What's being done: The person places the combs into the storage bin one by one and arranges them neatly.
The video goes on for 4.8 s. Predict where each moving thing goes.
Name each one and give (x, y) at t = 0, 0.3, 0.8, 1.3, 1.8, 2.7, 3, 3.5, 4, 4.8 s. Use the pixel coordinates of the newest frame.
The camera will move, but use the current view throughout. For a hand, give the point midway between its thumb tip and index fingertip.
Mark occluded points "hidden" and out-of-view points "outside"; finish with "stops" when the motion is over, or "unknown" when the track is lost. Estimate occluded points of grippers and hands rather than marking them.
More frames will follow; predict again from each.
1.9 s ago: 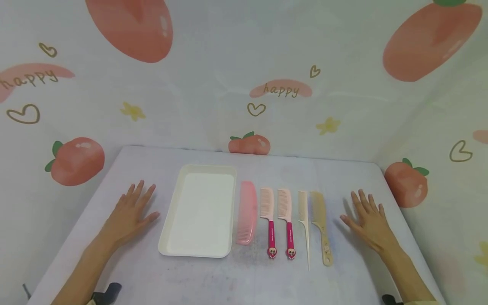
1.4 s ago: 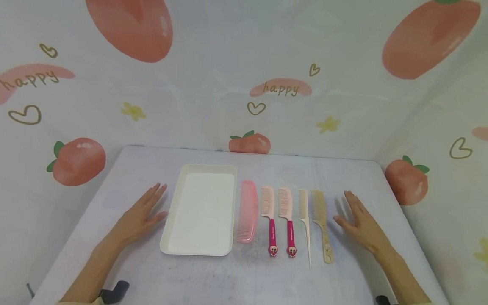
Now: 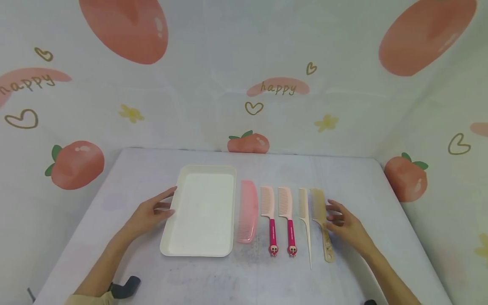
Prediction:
tan wide-handled comb: (323, 223) (323, 223) (323, 222) (321, 220) (322, 221) (320, 222) (311, 220) (293, 215) (273, 211) (251, 203)
right hand: (326, 213) (325, 216) (323, 217) (322, 216) (321, 215) (316, 215) (309, 213) (291, 207) (269, 203) (248, 199)

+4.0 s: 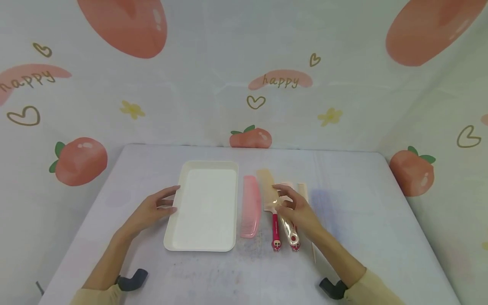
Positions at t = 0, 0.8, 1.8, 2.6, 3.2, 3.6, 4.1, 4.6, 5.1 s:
tan wide-handled comb: (276, 207) (253, 199) (222, 199) (205, 205) (193, 209) (191, 212) stops
right hand: (272, 198) (250, 195) (219, 194) (203, 196) (191, 200) stops

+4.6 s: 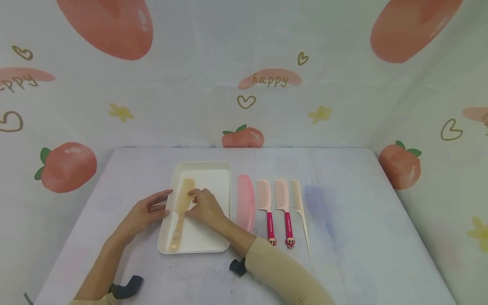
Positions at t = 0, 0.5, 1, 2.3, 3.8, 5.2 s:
right hand: (183, 206) (183, 203) (191, 204) (249, 189) (291, 189) (302, 206)

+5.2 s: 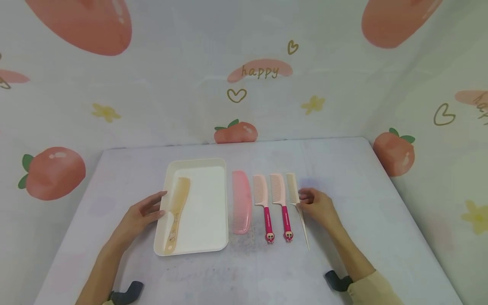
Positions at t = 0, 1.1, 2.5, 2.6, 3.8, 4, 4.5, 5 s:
cream rat-tail comb: (297, 205) (298, 202) (290, 197) (286, 195) (239, 203) (230, 203) (216, 205) (205, 204)
right hand: (298, 199) (293, 199) (287, 193) (283, 192) (236, 197) (228, 198) (211, 201) (199, 201)

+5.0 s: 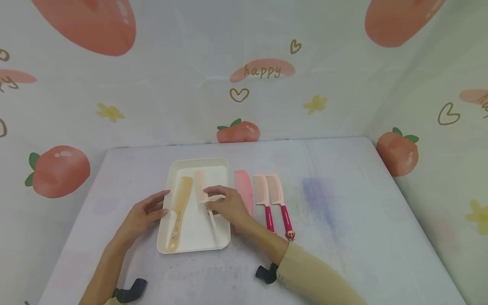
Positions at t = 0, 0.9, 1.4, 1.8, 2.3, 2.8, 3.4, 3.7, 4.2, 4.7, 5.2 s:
cream rat-tail comb: (207, 203) (198, 205) stops
right hand: (201, 199) (194, 200) (196, 201) (195, 201) (192, 201) (196, 195) (214, 188) (222, 188) (237, 188) (257, 188) (272, 190)

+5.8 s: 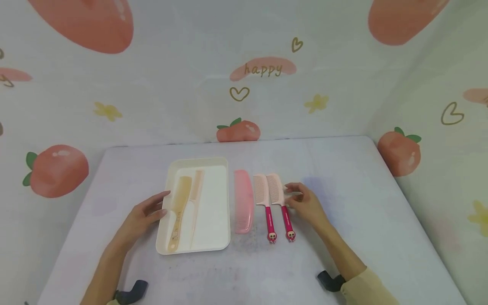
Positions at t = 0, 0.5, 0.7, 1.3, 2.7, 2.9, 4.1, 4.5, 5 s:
pink comb with magenta cartoon handle: (283, 205) (283, 205) (282, 205) (283, 204) (272, 201) (266, 201) (226, 199) (220, 199) (208, 199)
right hand: (284, 194) (283, 198) (281, 199) (282, 199) (269, 194) (264, 194) (223, 189) (216, 190) (205, 190)

